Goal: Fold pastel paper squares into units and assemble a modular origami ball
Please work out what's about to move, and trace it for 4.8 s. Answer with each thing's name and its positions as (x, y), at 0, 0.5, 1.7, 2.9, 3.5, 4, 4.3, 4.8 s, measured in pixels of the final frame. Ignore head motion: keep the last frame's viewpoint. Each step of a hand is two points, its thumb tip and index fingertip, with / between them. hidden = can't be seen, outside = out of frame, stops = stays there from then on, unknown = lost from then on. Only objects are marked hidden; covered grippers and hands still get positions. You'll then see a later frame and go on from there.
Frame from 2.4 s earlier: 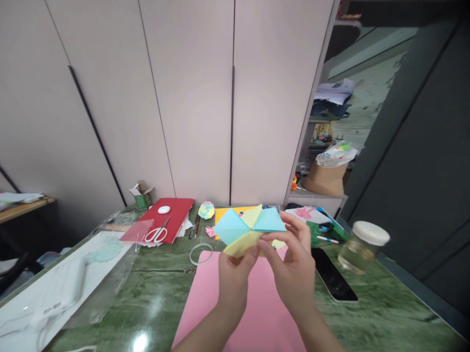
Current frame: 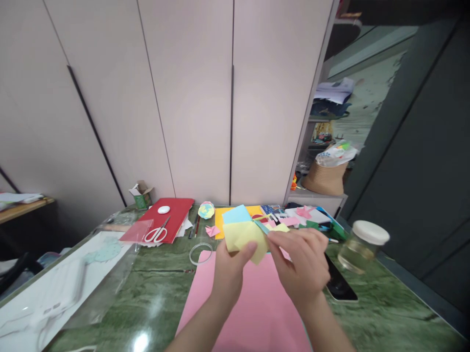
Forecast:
blue and yellow origami assembly: (245, 233) (234, 224) (231, 224) (238, 223) (240, 225) (242, 224) (242, 222) (244, 226)
left hand: (255, 242)/(253, 233) (247, 237)/(239, 223) (247, 239)/(248, 235) (255, 240)/(250, 228) (249, 240)/(239, 216) (252, 245)/(243, 219) (248, 236)/(242, 216) (249, 235)/(244, 213)
right hand: (271, 236)/(270, 239) (262, 240)/(258, 242) (253, 248)/(250, 249) (256, 242)/(255, 239) (262, 246)/(252, 238) (261, 241)/(264, 234) (261, 236)/(278, 213) (259, 231)/(269, 208)

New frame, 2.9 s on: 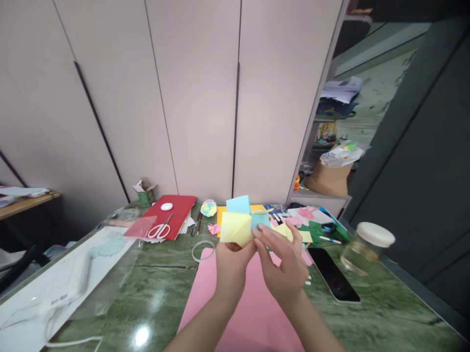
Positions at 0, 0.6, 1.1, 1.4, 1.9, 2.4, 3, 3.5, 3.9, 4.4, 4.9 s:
blue and yellow origami assembly: (243, 221) (245, 223) (248, 222) (248, 220) (249, 224) (252, 227) (255, 224) (257, 226) (255, 222) (258, 224) (257, 226)
left hand: (260, 239)/(255, 226) (255, 238)/(244, 214) (258, 243)/(248, 217) (254, 234)/(247, 215) (255, 233)/(249, 212) (254, 230)/(252, 213) (264, 237)/(259, 219) (265, 241)/(257, 220) (266, 240)/(259, 220) (269, 243)/(262, 220) (266, 241)/(257, 218)
right hand: (261, 241)/(261, 238) (267, 245)/(259, 236) (266, 239)/(270, 232) (267, 234)/(284, 212) (265, 230)/(274, 207) (263, 232)/(272, 206) (264, 231)/(276, 204) (271, 227)/(278, 205) (267, 229)/(278, 206) (268, 228)/(284, 206) (265, 228)/(278, 209)

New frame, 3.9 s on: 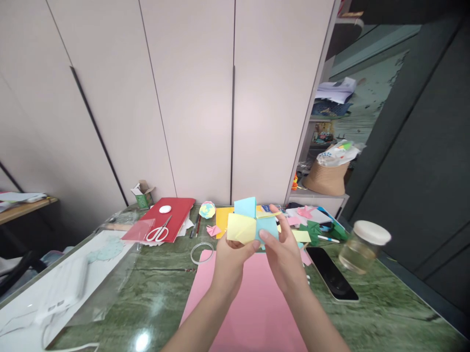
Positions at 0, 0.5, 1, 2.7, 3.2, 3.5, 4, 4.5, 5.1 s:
blue and yellow origami assembly: (251, 223) (255, 225) (253, 227) (268, 268) (256, 305) stops
thin white tape roll: (203, 253) (203, 253) (203, 253) hidden (244, 223) (244, 225) (237, 223) (238, 224) (230, 228)
right hand: (263, 230)/(274, 207) (264, 229)/(280, 206) (261, 228)/(274, 209) (276, 262)/(254, 239) (262, 235)/(252, 220) (264, 238)/(254, 218) (259, 244)/(249, 232) (262, 243)/(260, 239) (257, 240)/(253, 241)

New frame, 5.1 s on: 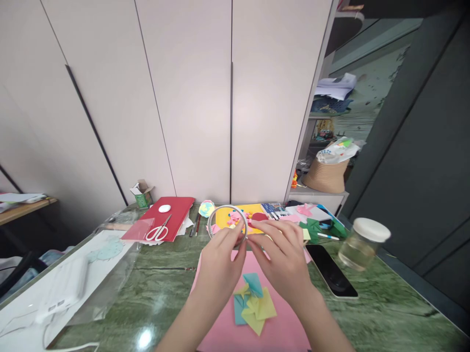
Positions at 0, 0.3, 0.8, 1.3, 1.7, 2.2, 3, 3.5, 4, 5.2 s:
blue and yellow origami assembly: (254, 304) (254, 304) (254, 304) (254, 304) (246, 229) (257, 227) (247, 221) (259, 228) (258, 226) (236, 225)
thin white tape roll: (228, 227) (229, 228) (234, 232) (208, 241) hidden hidden (231, 260) stops
small piece of white tape: hidden hidden (270, 218) (271, 209) (272, 200) hidden hidden (298, 195) (304, 194) (298, 229)
left hand: (241, 241)/(247, 223) (243, 245)/(251, 228) (243, 250)/(251, 229) (213, 254)/(227, 248) (227, 242)/(230, 242) (237, 222)/(254, 224) (235, 223)/(236, 210) (244, 238)/(246, 227) (244, 228)/(243, 223) (252, 241)/(245, 233)
right hand: (255, 239)/(251, 240) (256, 240)/(255, 246) (274, 222)/(274, 223) (259, 267)/(237, 255) (272, 223)/(273, 199) (250, 258)/(248, 269) (262, 261)/(255, 264) (281, 222)/(299, 196) (288, 216)/(306, 197) (265, 241)/(272, 233)

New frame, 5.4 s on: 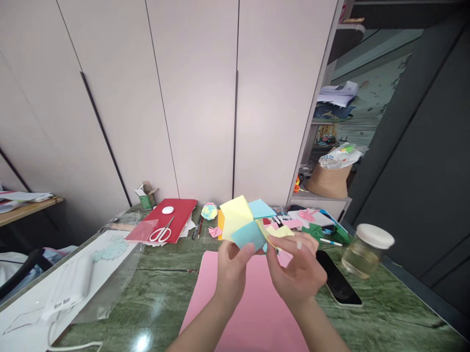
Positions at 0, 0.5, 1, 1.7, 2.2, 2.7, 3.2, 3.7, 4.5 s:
blue and yellow origami assembly: (248, 224) (248, 229) (253, 231) (260, 235) (249, 231) (237, 227) (235, 226) (228, 224) (231, 228)
small piece of white tape: (299, 243) (296, 251) (313, 245) (325, 233) (305, 237) (253, 229) (251, 231) (244, 231) (245, 233)
left hand: (255, 242)/(254, 228) (261, 246)/(258, 237) (263, 249)/(261, 239) (264, 272)/(268, 253) (259, 242)/(257, 235) (247, 235)/(245, 224) (247, 237)/(247, 229) (241, 236)/(230, 222) (242, 231)/(225, 218)
right hand: (272, 245)/(280, 244) (271, 245)/(272, 247) (276, 243)/(312, 228) (282, 240)/(318, 233) (273, 239)/(276, 239) (260, 244)/(253, 230) (262, 246)/(251, 232) (258, 253)/(243, 234) (263, 248)/(247, 235)

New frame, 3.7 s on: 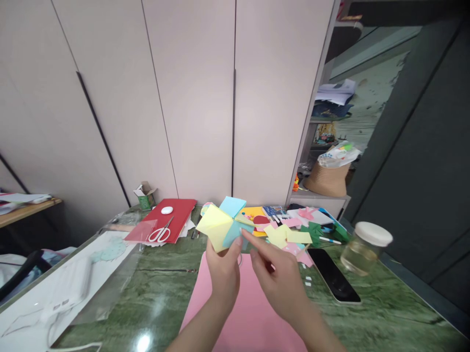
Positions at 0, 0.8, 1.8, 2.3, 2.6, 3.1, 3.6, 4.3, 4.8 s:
blue and yellow origami assembly: (226, 224) (229, 227) (253, 226) (259, 228) (258, 228) (258, 229) (259, 231) (246, 226) (239, 228)
left hand: (239, 235)/(228, 222) (239, 230)/(223, 217) (261, 244)/(261, 232) (260, 244)/(261, 226) (259, 246)/(259, 224) (258, 241)/(261, 226) (258, 241)/(262, 226) (253, 237)/(251, 219) (256, 243)/(244, 227)
right hand: (256, 253)/(241, 233) (260, 247)/(245, 235) (261, 234)/(257, 219) (266, 234)/(262, 217) (265, 237)/(259, 224) (265, 236)/(259, 223) (266, 235)/(261, 228) (263, 255)/(259, 251) (267, 243)/(260, 239)

